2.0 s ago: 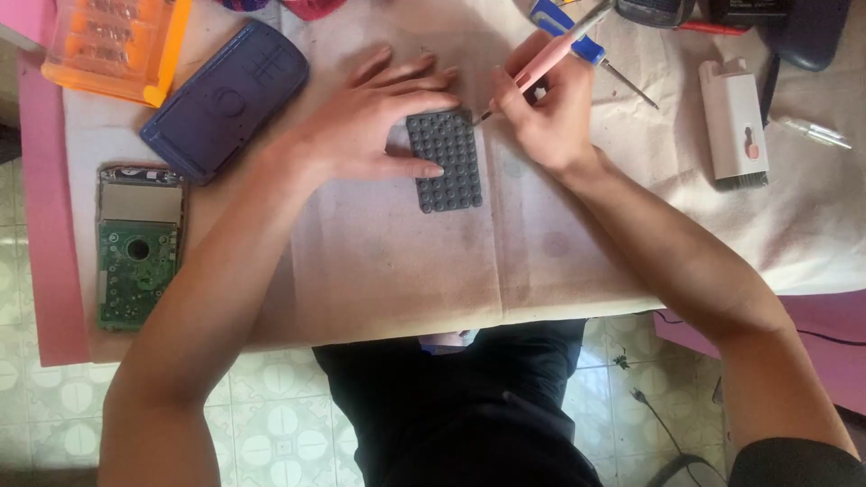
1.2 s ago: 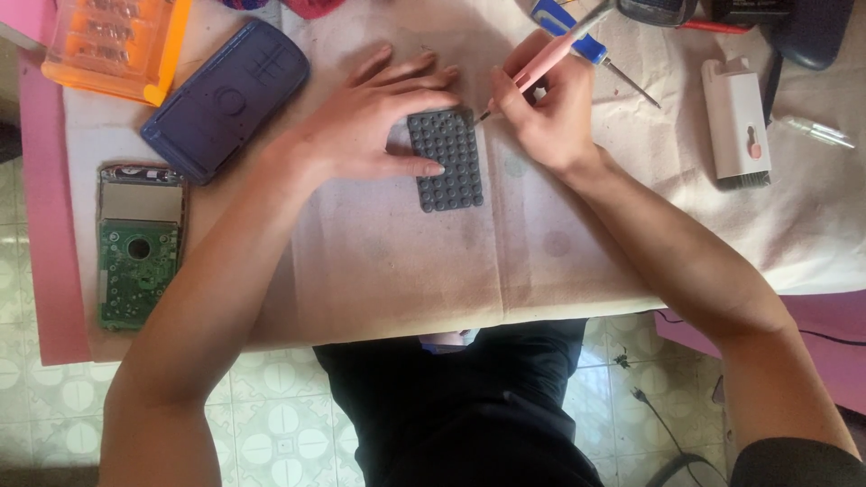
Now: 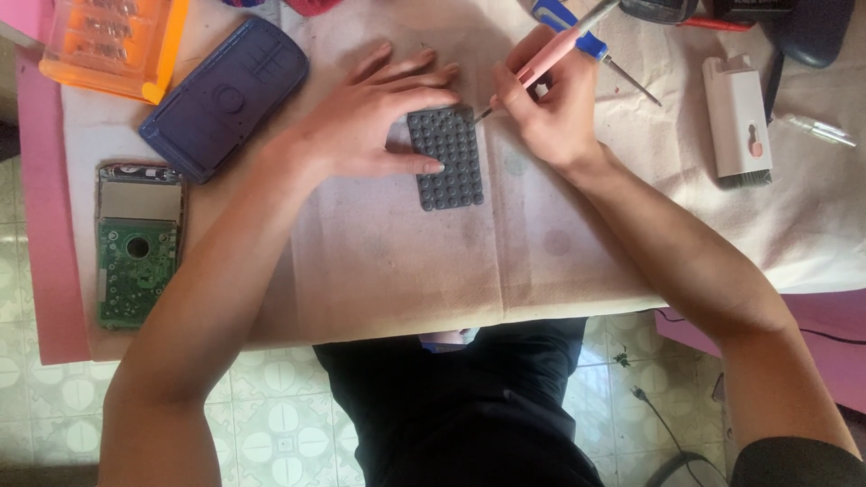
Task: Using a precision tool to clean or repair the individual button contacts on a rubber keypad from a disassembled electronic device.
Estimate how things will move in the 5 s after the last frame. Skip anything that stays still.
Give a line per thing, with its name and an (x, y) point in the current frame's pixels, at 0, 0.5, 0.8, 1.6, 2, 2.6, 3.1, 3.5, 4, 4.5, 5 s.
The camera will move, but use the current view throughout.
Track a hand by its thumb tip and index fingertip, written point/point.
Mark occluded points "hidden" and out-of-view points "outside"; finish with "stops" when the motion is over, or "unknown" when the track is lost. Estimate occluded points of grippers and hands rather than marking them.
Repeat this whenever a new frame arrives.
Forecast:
left hand: (437, 172)/(458, 101) (436, 171)/(459, 101) (436, 172)/(459, 102) (437, 172)/(458, 101) (436, 172)/(459, 101) (435, 173)/(455, 100) (436, 173)/(459, 98) (435, 173)/(458, 99) (440, 133)/(460, 96) (404, 95)/(455, 99) (379, 60)/(438, 89)
right hand: (497, 62)/(502, 91) (497, 64)/(502, 95) (501, 63)/(504, 88) (497, 62)/(500, 98) (492, 68)/(498, 88) (492, 75)/(502, 102) (490, 75)/(499, 94) (494, 73)/(503, 94) (490, 77)/(501, 100) (495, 70)/(503, 97) (487, 76)/(492, 103)

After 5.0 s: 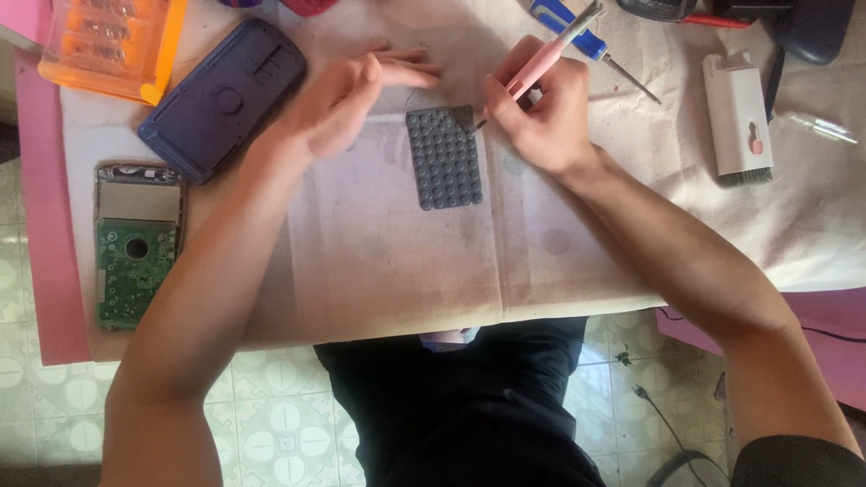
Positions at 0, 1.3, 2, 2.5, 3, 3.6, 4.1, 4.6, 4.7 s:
left hand: (376, 59)/(436, 88) (413, 74)/(419, 70) stops

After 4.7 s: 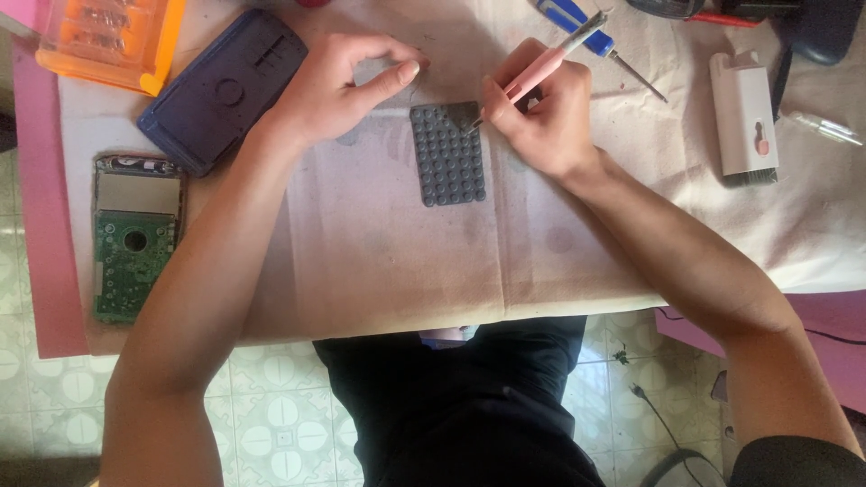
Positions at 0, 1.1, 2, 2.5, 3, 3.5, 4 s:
right hand: (486, 77)/(491, 108) (487, 74)/(488, 108) (484, 78)/(492, 111) (482, 78)/(490, 111) (487, 76)/(492, 107) (487, 73)/(497, 107) (475, 78)/(469, 106)

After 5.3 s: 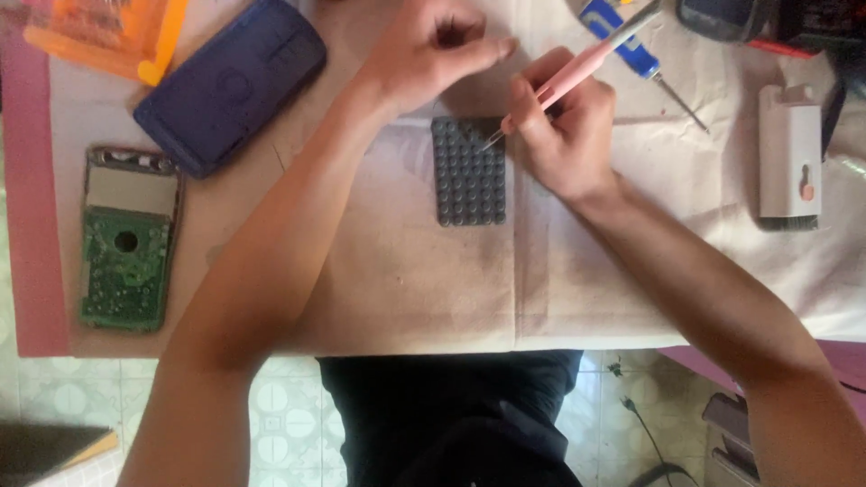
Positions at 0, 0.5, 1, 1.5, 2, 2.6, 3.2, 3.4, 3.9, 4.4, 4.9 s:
pink precision tool with metal tip: (571, 74) (565, 63) (547, 88) (546, 82) (539, 83) stops
left hand: (513, 44)/(444, 56) (517, 26)/(448, 43) (512, 60)/(451, 78) stops
right hand: (516, 82)/(509, 121) (509, 71)/(503, 110) (498, 95)/(496, 129) (500, 86)/(499, 119) (493, 89)/(493, 120) stops

